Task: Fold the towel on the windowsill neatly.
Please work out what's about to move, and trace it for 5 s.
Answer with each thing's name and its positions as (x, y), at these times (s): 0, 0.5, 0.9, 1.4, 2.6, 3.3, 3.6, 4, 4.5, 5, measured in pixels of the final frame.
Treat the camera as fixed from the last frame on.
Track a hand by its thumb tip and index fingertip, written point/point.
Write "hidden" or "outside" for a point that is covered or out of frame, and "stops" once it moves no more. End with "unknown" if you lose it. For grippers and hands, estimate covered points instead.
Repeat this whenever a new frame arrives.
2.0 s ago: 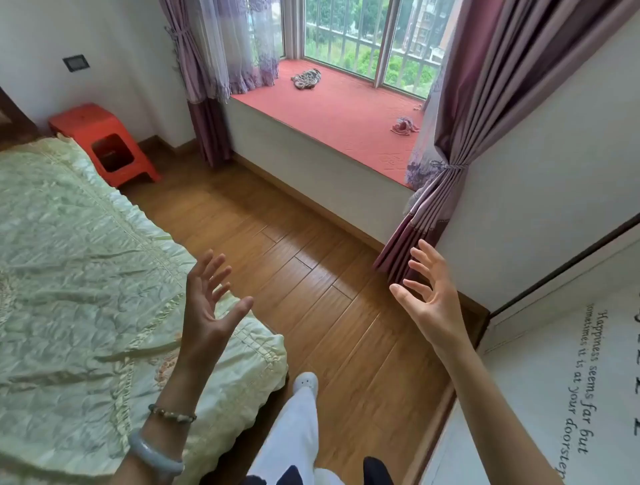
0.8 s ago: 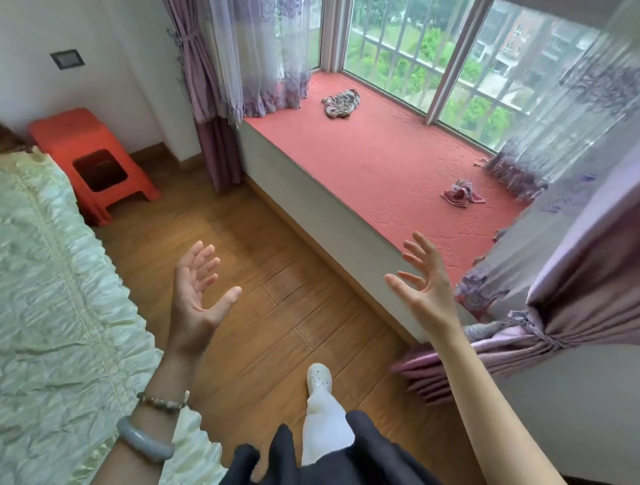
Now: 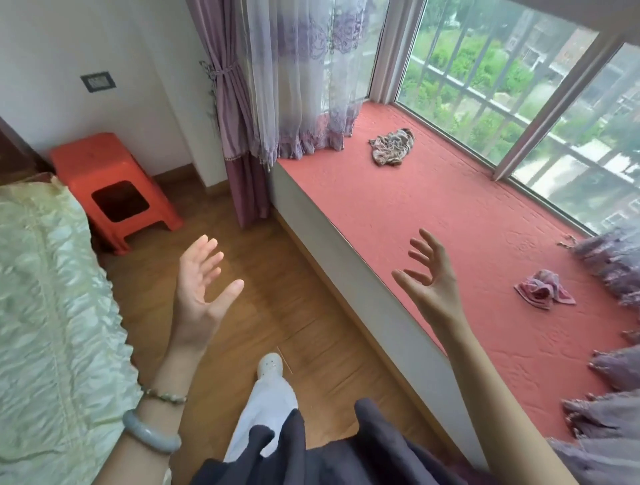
red and beige plaid towel: (392, 147) (392, 147) (392, 147) (392, 147) (392, 147) (393, 143) (393, 141) (399, 111) (405, 57) (396, 59)
left hand: (243, 283)/(212, 236) (229, 159)/(216, 129) (257, 116)/(248, 90) (306, 80)/(304, 56) (379, 129)/(385, 125) (387, 153)/(396, 151) (381, 151)/(384, 149) (374, 101)/(377, 102) (385, 21)/(391, 22) outside
right hand: (394, 270)/(421, 227) (341, 175)/(368, 143) (346, 137)/(369, 111) (367, 100)/(390, 78) (403, 135)/(407, 131) (399, 158)/(399, 153) (398, 157)/(400, 156) (421, 127)/(423, 125) (453, 48)/(452, 40) (469, 27)/(467, 25)

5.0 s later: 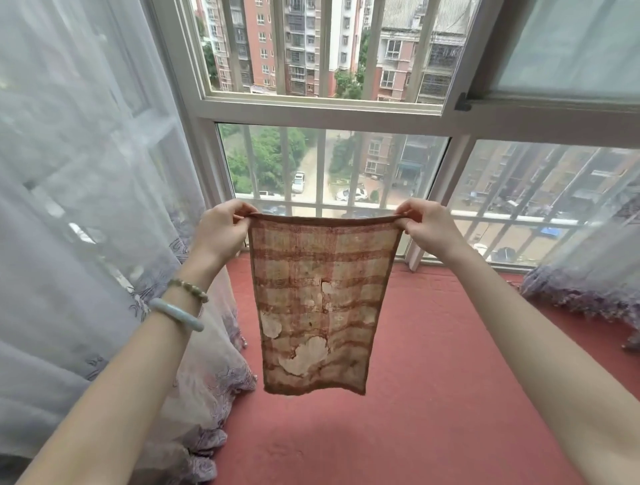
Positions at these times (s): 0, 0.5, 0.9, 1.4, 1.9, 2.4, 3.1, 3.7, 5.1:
red and beige plaid towel: (319, 303) (325, 280) (320, 360) (320, 419) (318, 401) (318, 393) (318, 395) (318, 392) (317, 404)
left hand: (248, 217)/(258, 215) (255, 244)/(265, 238) (256, 381)/(265, 378) outside/(260, 482) (273, 381)/(276, 377) (278, 345)/(279, 345) (282, 349)/(278, 349) (288, 354)/(281, 342) (265, 452)/(263, 458)
right hand: (398, 221)/(394, 218) (405, 245)/(401, 242) (396, 378)/(393, 374) outside (371, 387)/(369, 382) (357, 349)/(358, 347) (356, 354)/(356, 353) (355, 354)/(357, 341) (377, 446)/(371, 450)

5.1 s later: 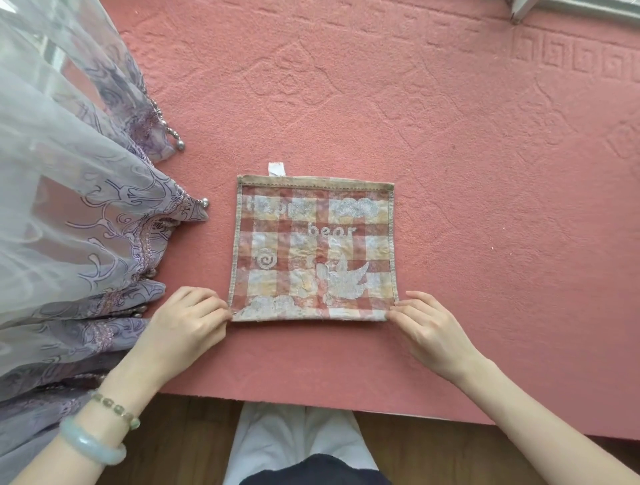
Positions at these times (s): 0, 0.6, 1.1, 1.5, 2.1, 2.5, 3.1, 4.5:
red and beige plaid towel: (313, 250) (315, 242) (316, 228) (318, 224) (317, 226) (317, 226) (315, 225) (360, 226)
left hand: (226, 318)/(225, 321) (219, 262)/(223, 261) (234, 188)/(232, 178) (262, 194)/(251, 164) (278, 246)/(263, 190) (271, 237)/(240, 184) (254, 216)/(249, 213) (375, 217)/(366, 204)
right hand: (406, 311)/(395, 315) (410, 260)/(398, 249) (401, 201)/(409, 187) (383, 206)/(390, 181) (361, 249)/(363, 195) (359, 243)/(365, 196) (318, 250)/(320, 188) (391, 266)/(402, 209)

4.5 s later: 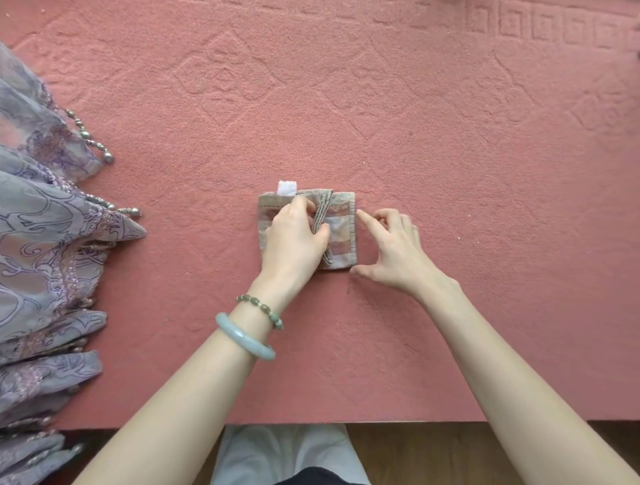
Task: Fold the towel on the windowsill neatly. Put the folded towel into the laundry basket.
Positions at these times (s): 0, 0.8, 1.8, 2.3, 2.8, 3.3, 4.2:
red and beige plaid towel: (310, 230) (316, 229) (310, 232) (311, 232) (314, 241) (342, 293) hidden
left hand: (324, 219)/(314, 205) (305, 240)/(292, 199) (272, 220)/(258, 212) (289, 222)/(278, 219) (277, 231)/(275, 220) (280, 274)/(287, 260) unknown
right hand: (351, 268)/(358, 206) (342, 233)/(344, 193) (340, 229)/(351, 220) (331, 234)/(343, 234) (338, 244)/(352, 224) (389, 294)/(413, 245) unknown

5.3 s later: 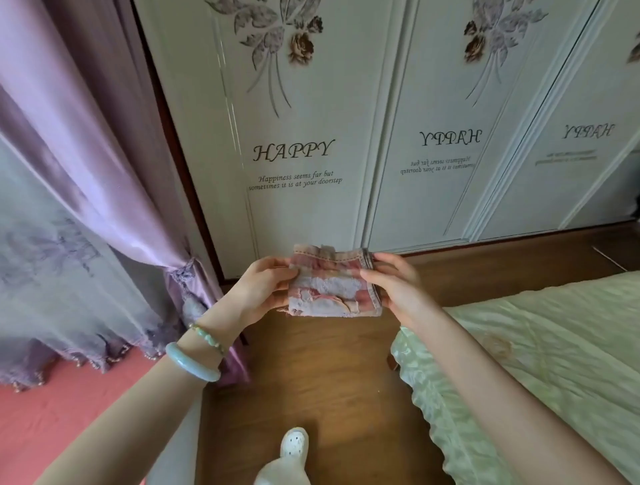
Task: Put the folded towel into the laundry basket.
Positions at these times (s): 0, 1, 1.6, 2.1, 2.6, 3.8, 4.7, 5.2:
red and beige plaid towel: (333, 283) (407, 164) (471, 143) (518, 124) (575, 123) outside outside outside
left hand: (295, 273)/(298, 268) (387, 155)/(391, 152) (456, 135)/(460, 136) (507, 116)/(513, 116) (566, 116)/(571, 115) outside outside outside
right hand: (360, 274)/(368, 256) (424, 159)/(435, 157) (488, 137)/(497, 136) (532, 120)/(543, 121) (591, 119)/(603, 121) outside outside outside

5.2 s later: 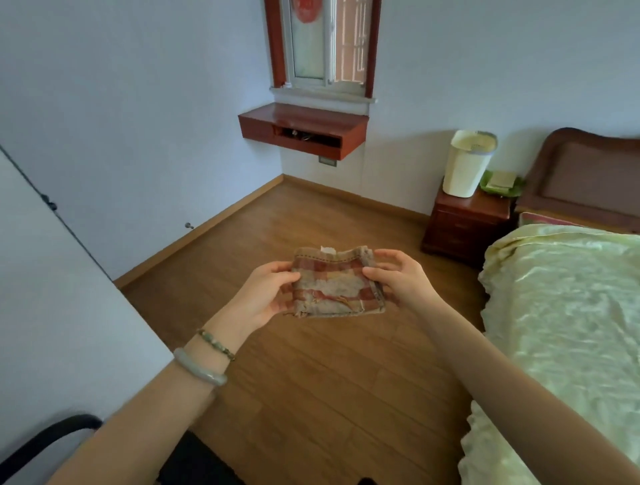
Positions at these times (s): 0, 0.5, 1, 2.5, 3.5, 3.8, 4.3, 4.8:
red and beige plaid towel: (336, 283) (385, 203) (413, 153) (432, 103) (467, 113) (471, 132) (469, 158) (460, 177)
left hand: (298, 276)/(305, 269) (360, 195)/(364, 193) (393, 148)/(397, 148) (422, 99)/(424, 100) (466, 108)/(469, 108) (471, 126)/(475, 127) (473, 152)/(475, 154) (462, 172)/(465, 175)
right hand: (361, 267)/(371, 252) (404, 192)/(414, 186) (428, 144)/(435, 141) (442, 98)/(448, 98) (471, 112)/(479, 115) (473, 132)/(481, 137) (468, 161)/(472, 164) (460, 180)/(464, 182)

